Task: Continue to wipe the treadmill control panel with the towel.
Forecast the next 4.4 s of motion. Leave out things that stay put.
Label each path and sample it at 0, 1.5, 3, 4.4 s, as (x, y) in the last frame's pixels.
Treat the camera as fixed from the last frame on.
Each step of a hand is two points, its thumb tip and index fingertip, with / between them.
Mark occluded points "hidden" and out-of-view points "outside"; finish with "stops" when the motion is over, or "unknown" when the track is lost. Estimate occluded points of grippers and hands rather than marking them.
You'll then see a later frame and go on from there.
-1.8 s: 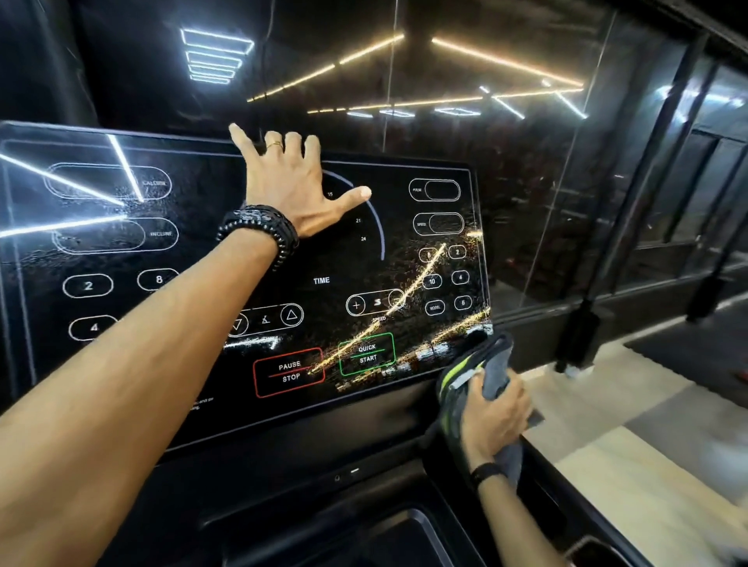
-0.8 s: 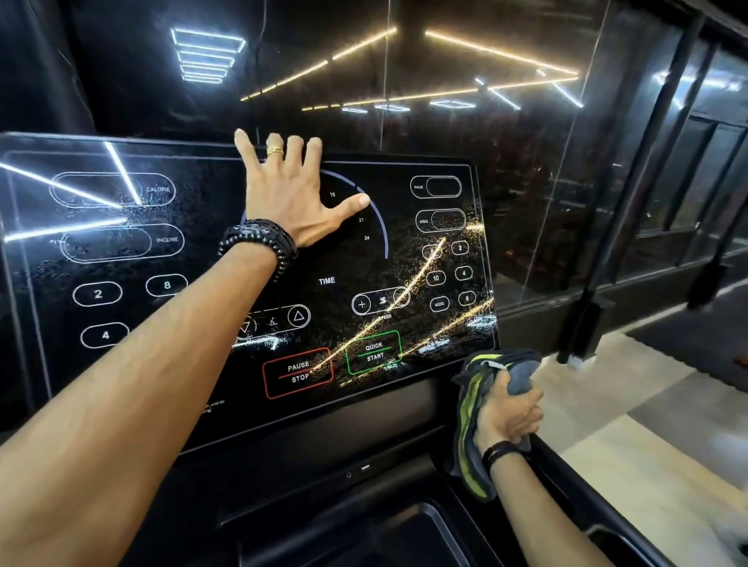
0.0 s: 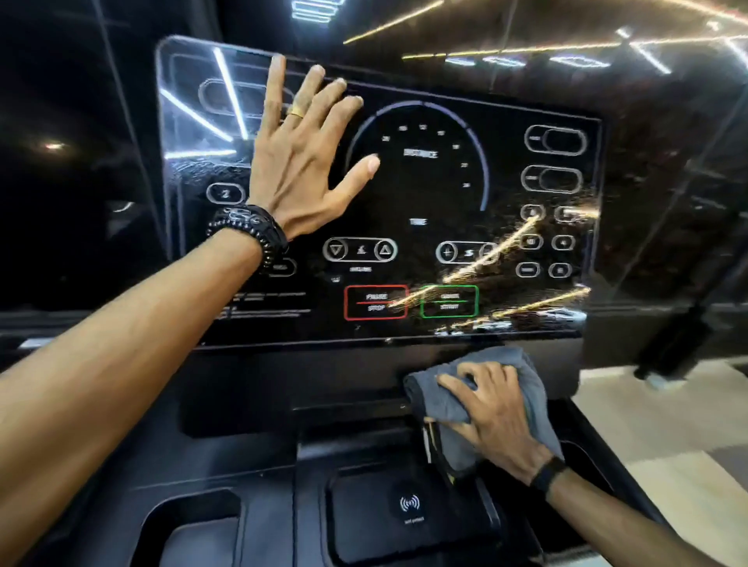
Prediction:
gray and lime green towel: (482, 403) (274, 398) (482, 392) (535, 377)
left hand: (375, 153)/(348, 100) (137, 368)/(122, 351) (456, 355)/(463, 361) (418, 322)/(415, 303)
right hand: (436, 406)/(440, 371) (230, 405)/(217, 368) (487, 354)/(484, 322) (641, 320)/(626, 324)

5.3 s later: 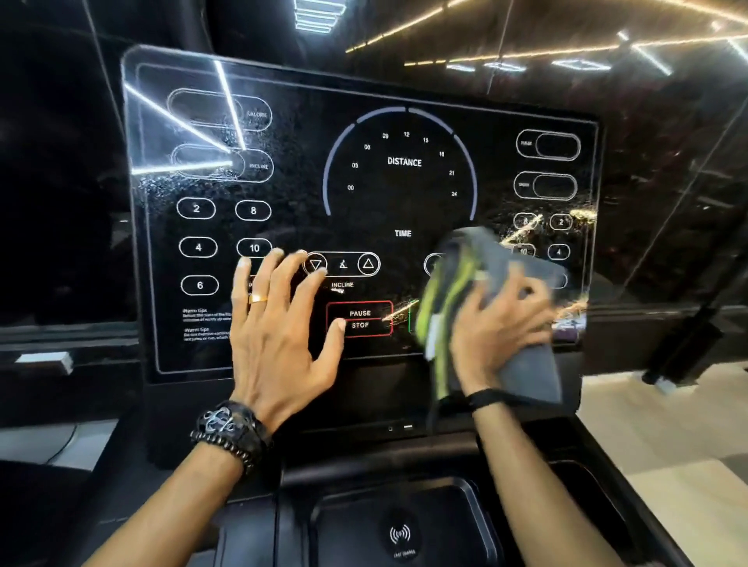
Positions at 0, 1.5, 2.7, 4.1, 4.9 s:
gray and lime green towel: (491, 318) (405, 278) (440, 182) outside outside
left hand: (333, 315)/(313, 271) (247, 245)/(203, 196) (190, 200)/(138, 153) (339, 549)/(354, 547) outside/(347, 562)
right hand: (465, 283)/(490, 270) (346, 288)/(352, 251) (396, 129)/(435, 118) outside/(477, 560) outside

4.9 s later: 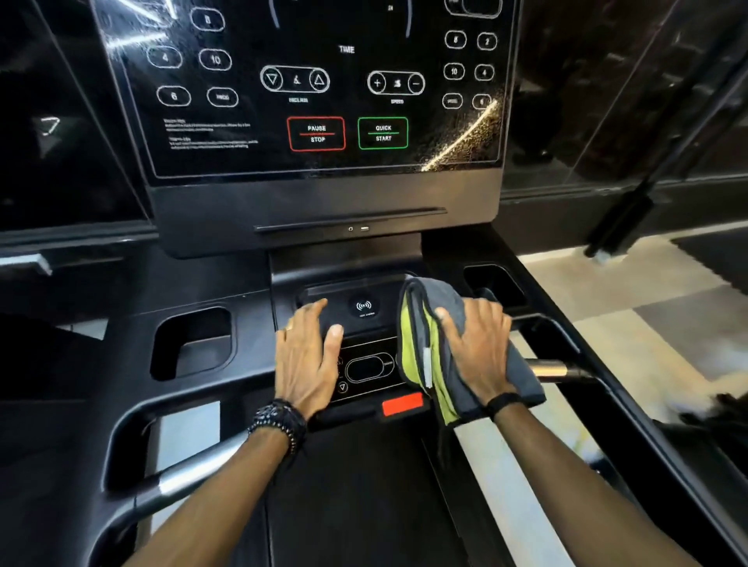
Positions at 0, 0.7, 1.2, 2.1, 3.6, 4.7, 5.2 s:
gray and lime green towel: (462, 348) (354, 380) (447, 355) (465, 348) (367, 370) (464, 350) (458, 364)
left hand: (334, 322)/(325, 303) (283, 337)/(280, 350) (307, 366)/(295, 391) (292, 432)/(283, 406) (277, 440)/(272, 415) (310, 434)/(286, 383) (357, 367)/(333, 316)
right hand: (444, 306)/(458, 312) (304, 342)/(333, 341) (414, 309)/(433, 316) (434, 301)/(450, 318) (320, 330)/(348, 336) (445, 307)/(464, 324) (438, 316)/(463, 331)

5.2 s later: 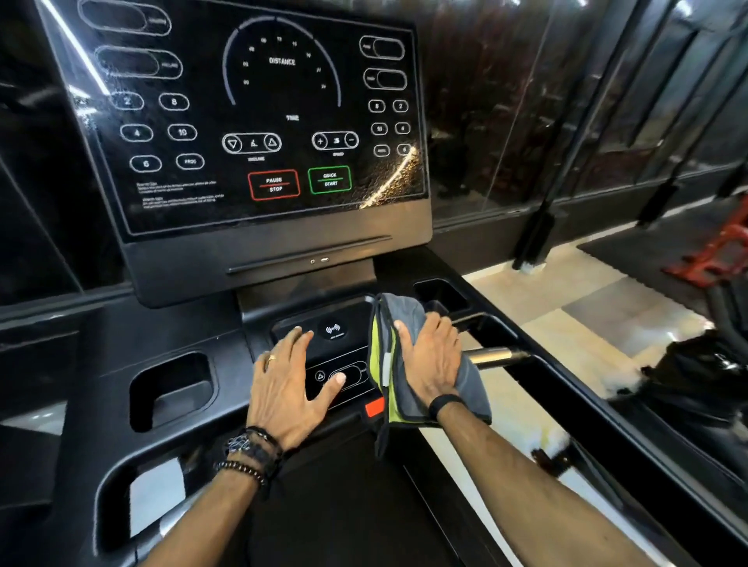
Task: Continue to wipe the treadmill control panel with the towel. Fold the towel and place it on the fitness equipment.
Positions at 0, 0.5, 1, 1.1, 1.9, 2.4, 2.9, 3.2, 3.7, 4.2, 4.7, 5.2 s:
gray and lime green towel: (423, 360) (367, 410) (458, 475) (513, 502) hidden hidden hidden hidden hidden hidden hidden hidden
left hand: (340, 371)/(310, 336) (328, 351)/(317, 346) (464, 404)/(444, 366) (535, 444)/(510, 389) unknown
right hand: (400, 322)/(423, 332) (333, 360)/(361, 362) (429, 424)/(448, 412) (493, 449)/(513, 436) unknown

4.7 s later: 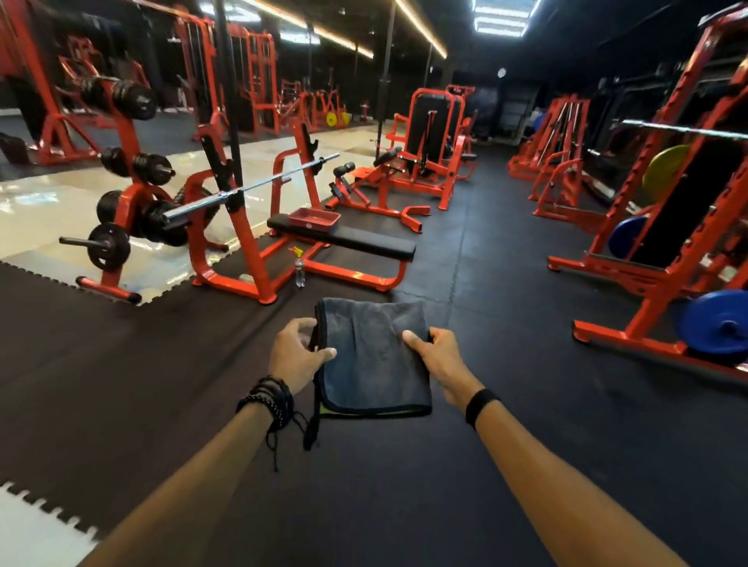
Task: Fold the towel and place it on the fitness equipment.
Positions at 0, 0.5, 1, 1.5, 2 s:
gray and lime green towel: (373, 358) (356, 239) (341, 211) (333, 196) (329, 188)
left hand: (334, 346)/(317, 322) (335, 233)/(330, 224) (320, 206)/(317, 200) (319, 193)/(315, 187) (316, 184)/(312, 179)
right hand: (400, 329)/(400, 337) (375, 234)/(376, 234) (355, 206)/(358, 203) (347, 194)/(350, 186) (340, 187)/(342, 183)

